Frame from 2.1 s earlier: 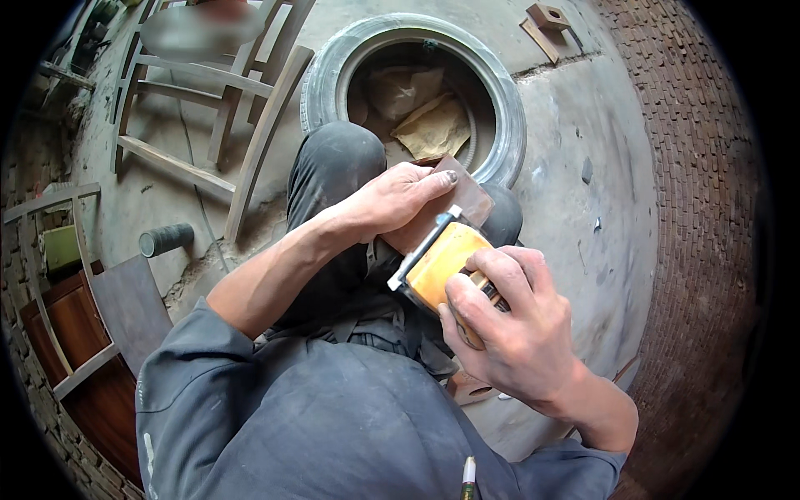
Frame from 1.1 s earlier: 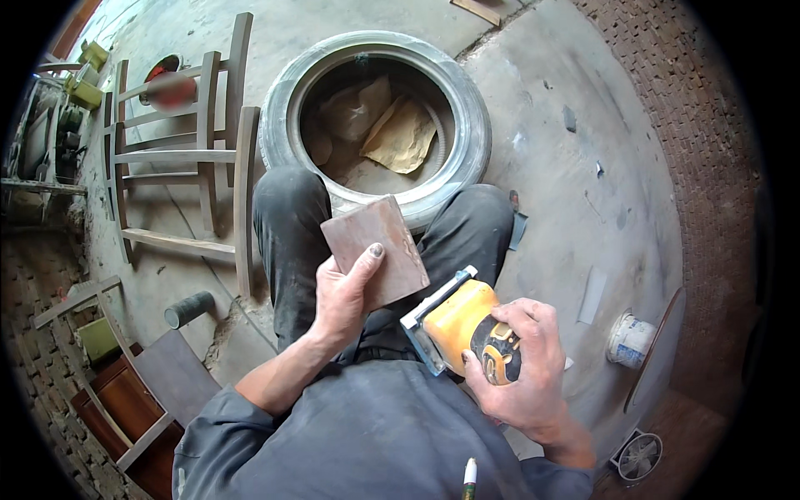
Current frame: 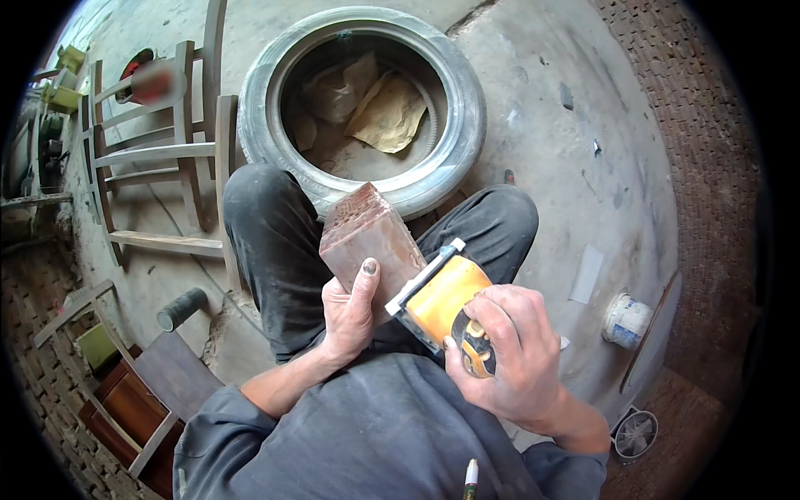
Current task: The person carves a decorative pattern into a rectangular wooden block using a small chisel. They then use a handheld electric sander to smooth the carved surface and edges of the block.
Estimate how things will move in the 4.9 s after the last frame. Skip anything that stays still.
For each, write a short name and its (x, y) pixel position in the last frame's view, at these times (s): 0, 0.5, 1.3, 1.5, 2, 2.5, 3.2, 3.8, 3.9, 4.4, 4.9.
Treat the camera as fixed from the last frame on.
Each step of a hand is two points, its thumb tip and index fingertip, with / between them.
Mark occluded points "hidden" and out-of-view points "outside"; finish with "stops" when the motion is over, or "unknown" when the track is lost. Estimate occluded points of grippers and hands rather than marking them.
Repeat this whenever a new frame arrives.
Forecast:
rectangular wooden block: (372, 249) (366, 248) (361, 252) (370, 249) (370, 249) (382, 248) (384, 241) stops
yellow electric palm sander: (450, 306) (438, 286) (424, 252) (434, 279) (423, 252) (456, 310) (441, 288) (435, 289) (437, 300) (433, 283) (439, 292)
left hand: (369, 264)/(385, 258) (345, 265)/(380, 265) (351, 263)/(380, 244) (349, 261)/(384, 257) (353, 261)/(381, 280) (374, 240)/(393, 241) (383, 240)/(403, 246) (384, 238)/(402, 240) (384, 238)/(403, 243) (380, 238)/(403, 240) (377, 233)/(401, 239)
right hand: (460, 342)/(473, 308) (454, 319)/(467, 278) (446, 276)/(456, 224) (453, 304)/(461, 261) (448, 283)/(447, 239) (468, 341)/(475, 313) (458, 326)/(464, 293) (451, 327)/(449, 295) (452, 333)/(448, 301) (451, 326)/(448, 292) (456, 330)/(456, 295)

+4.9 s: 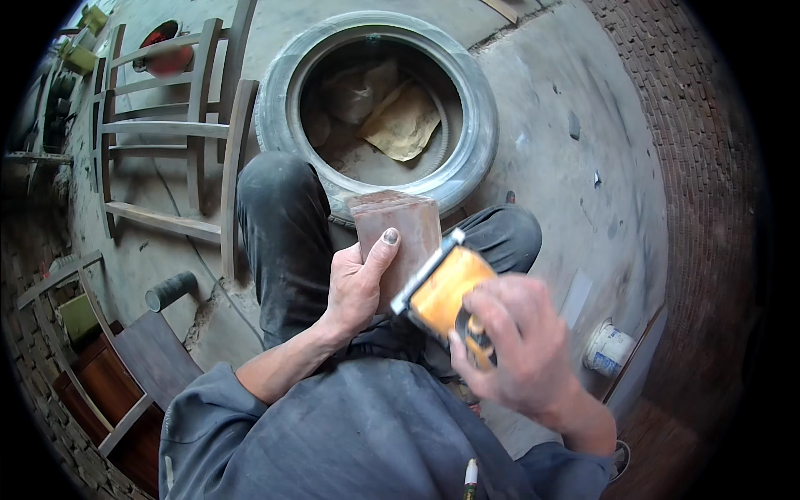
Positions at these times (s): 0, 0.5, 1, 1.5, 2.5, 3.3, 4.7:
rectangular wooden block: (398, 244) (399, 247) (396, 221) (396, 229) stops
yellow electric palm sander: (452, 296) (455, 301) (468, 276) (463, 252) (466, 272) (449, 299) (459, 311)
left hand: (392, 235)/(413, 244) (388, 221)/(408, 230) (394, 188)/(406, 206) (397, 195)/(408, 214) stops
right hand: (463, 335)/(471, 300) (466, 337)/(472, 303) (491, 311)/(502, 278) (484, 287)/(485, 256) (490, 306)/(482, 285) (472, 326)/(460, 305) (481, 343)/(474, 323)

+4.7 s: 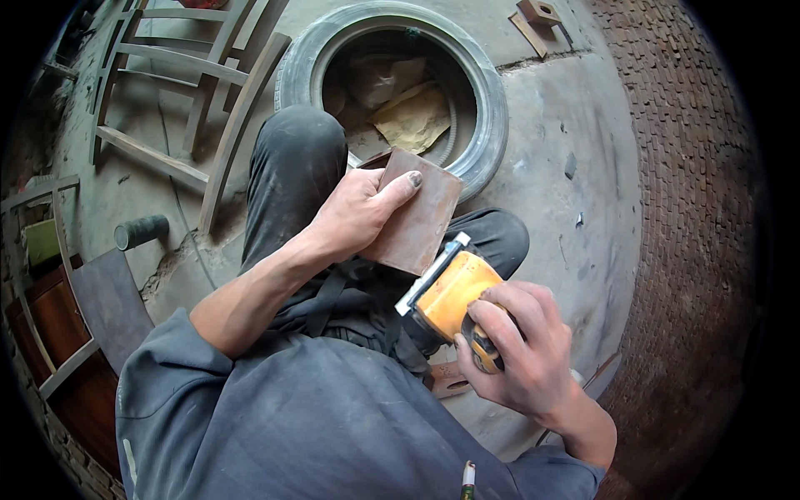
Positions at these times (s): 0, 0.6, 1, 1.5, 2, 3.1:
rectangular wooden block: (411, 210) (405, 225) (404, 236) (400, 234) (401, 232) (392, 230)
yellow electric palm sander: (460, 300) (472, 316) (479, 317) (466, 299) (464, 296) (456, 286)
left hand: (417, 179)/(418, 201) (400, 203)/(409, 209) (404, 232)/(406, 223) (404, 238)/(408, 232) (403, 236)/(409, 231) (364, 216)/(402, 230)
right hand: (472, 336)/(478, 312) (479, 345)/(497, 319) (480, 348)/(510, 322) (462, 336)/(486, 308) (462, 335)/(488, 309) (457, 324)/(476, 292)

